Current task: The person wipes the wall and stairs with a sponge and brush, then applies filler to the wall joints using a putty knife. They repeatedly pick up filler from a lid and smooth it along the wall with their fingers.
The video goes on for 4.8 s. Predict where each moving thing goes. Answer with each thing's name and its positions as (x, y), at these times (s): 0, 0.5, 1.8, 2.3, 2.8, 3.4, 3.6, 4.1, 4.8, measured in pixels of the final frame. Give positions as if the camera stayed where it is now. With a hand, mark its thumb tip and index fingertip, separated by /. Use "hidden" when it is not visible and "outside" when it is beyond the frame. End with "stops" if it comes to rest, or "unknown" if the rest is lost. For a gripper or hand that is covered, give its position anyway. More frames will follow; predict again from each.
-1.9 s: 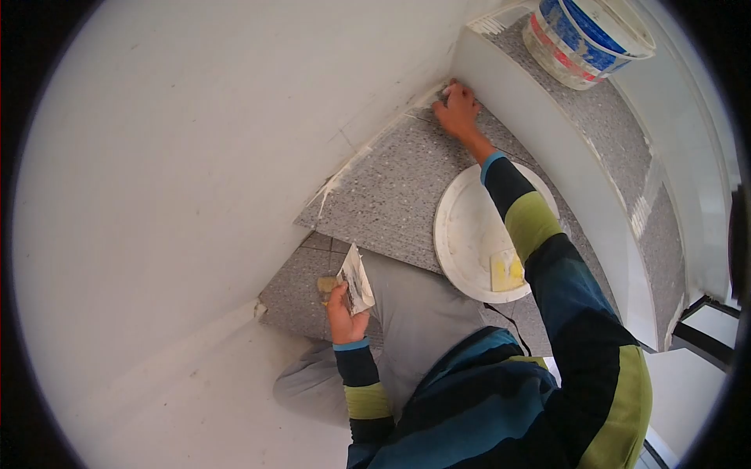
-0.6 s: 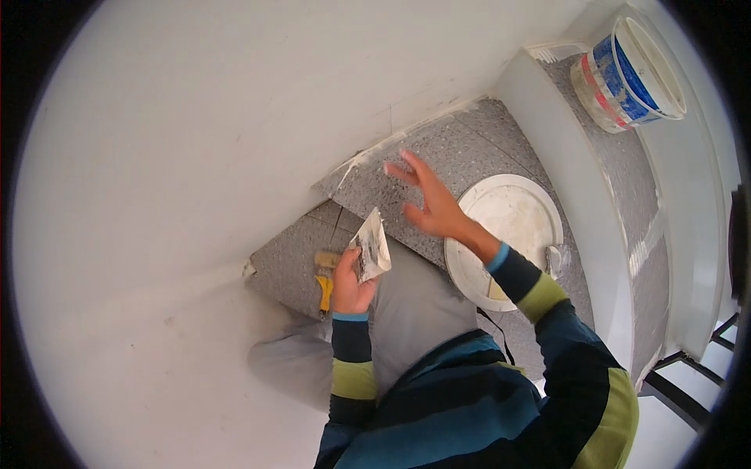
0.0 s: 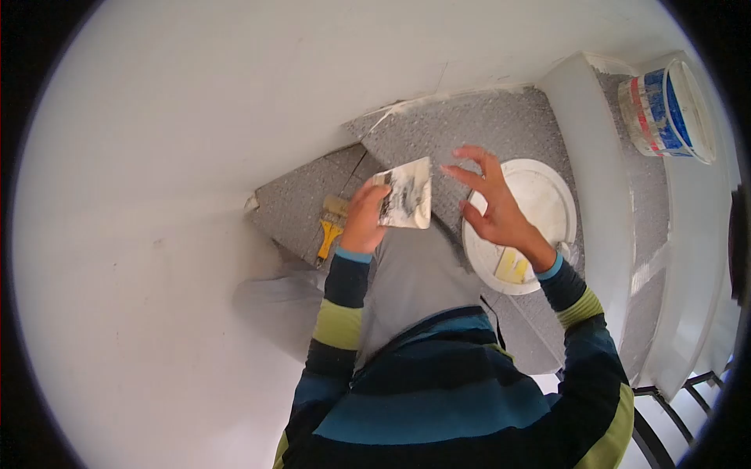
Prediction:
metal putty knife with white filler: (405, 195) (398, 187) (361, 201) (351, 205) (362, 200) (365, 199) (368, 200) (366, 201) (335, 211)
left hand: (384, 194)/(387, 183) (384, 185)/(391, 174) (345, 200)/(355, 188) (337, 203)/(346, 193) (346, 198)/(356, 192) (350, 200)/(361, 191) (349, 196)/(360, 185) (351, 202)/(355, 190) (318, 209)/(327, 200)
right hand: (472, 206)/(445, 172) (449, 197)/(432, 186) (477, 98)/(501, 84) (455, 107)/(472, 92) (435, 106)/(460, 88) (425, 216)/(399, 165) (414, 220)/(383, 175) (423, 201)/(391, 194) (419, 107)/(440, 93)

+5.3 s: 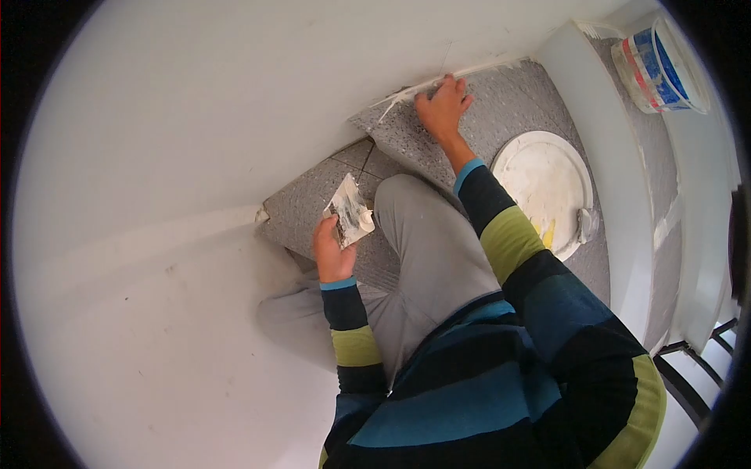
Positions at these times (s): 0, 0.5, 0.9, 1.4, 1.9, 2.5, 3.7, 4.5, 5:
metal putty knife with white filler: (350, 211) (342, 210) (351, 207) (363, 209) (357, 216) (361, 218) (334, 215) (335, 217) (356, 210)
left hand: (331, 214)/(338, 202) (325, 214)/(334, 200) (333, 211)/(343, 201) (339, 211)/(346, 206) (334, 221)/(337, 211) (341, 221)/(343, 211) (313, 220)/(318, 212) (314, 222)/(318, 213) (341, 218)/(340, 208)
right hand: (417, 94)/(442, 76) (362, 166)/(369, 115) (420, 215)/(370, 182) (404, 216)/(360, 222) (414, 189)/(368, 206) (402, 192)/(361, 207) (381, 111)/(345, 113) (394, 104)/(361, 105) (398, 182)/(352, 164)

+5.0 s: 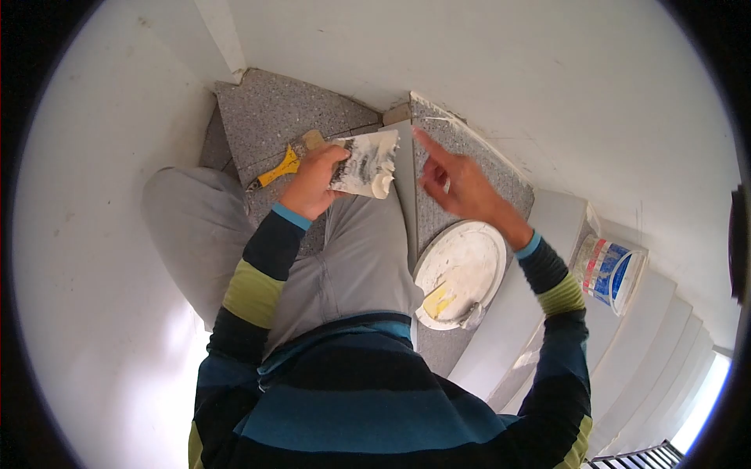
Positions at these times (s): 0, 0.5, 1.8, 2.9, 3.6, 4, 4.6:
metal putty knife with white filler: (365, 164) (376, 177) (359, 161) (392, 192) (442, 207) (443, 207) (454, 217)
left hand: (346, 157)/(350, 149) (357, 170)/(363, 156) (338, 146)/(346, 144) (379, 178)/(394, 181) (444, 186)/(451, 184) (444, 187)/(453, 186) (457, 190)/(463, 191)
right hand: (430, 182)/(417, 133) (430, 189)/(412, 165) (437, 120)/(417, 91) (452, 244)/(454, 207) (485, 242)/(491, 224) (479, 249)/(488, 230) (485, 238)/(489, 208)

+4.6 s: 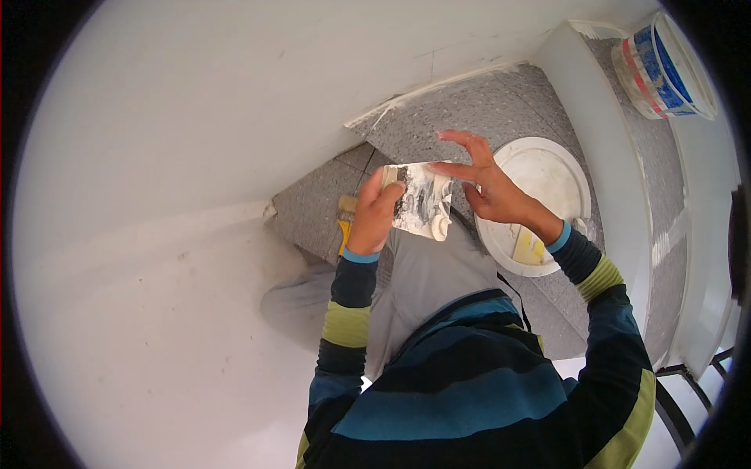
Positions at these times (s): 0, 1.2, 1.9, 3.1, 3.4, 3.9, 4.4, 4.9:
metal putty knife with white filler: (421, 200) (402, 195) (394, 203) (394, 205) (392, 208) (393, 210) (391, 210) (416, 203)
left hand: (401, 182)/(409, 175) (387, 187)/(395, 177) (379, 198)/(384, 187) (379, 200)/(386, 189) (377, 200)/(384, 191) (378, 202)/(386, 191) (377, 205)/(384, 192) (403, 200)/(411, 190)
right hand: (477, 183)/(434, 168) (528, 124)/(522, 95) (542, 82)/(541, 59) (541, 80)/(541, 59) (541, 85)/(537, 61) (544, 86)/(538, 59) (545, 90)/(540, 67) (516, 162)/(490, 120)

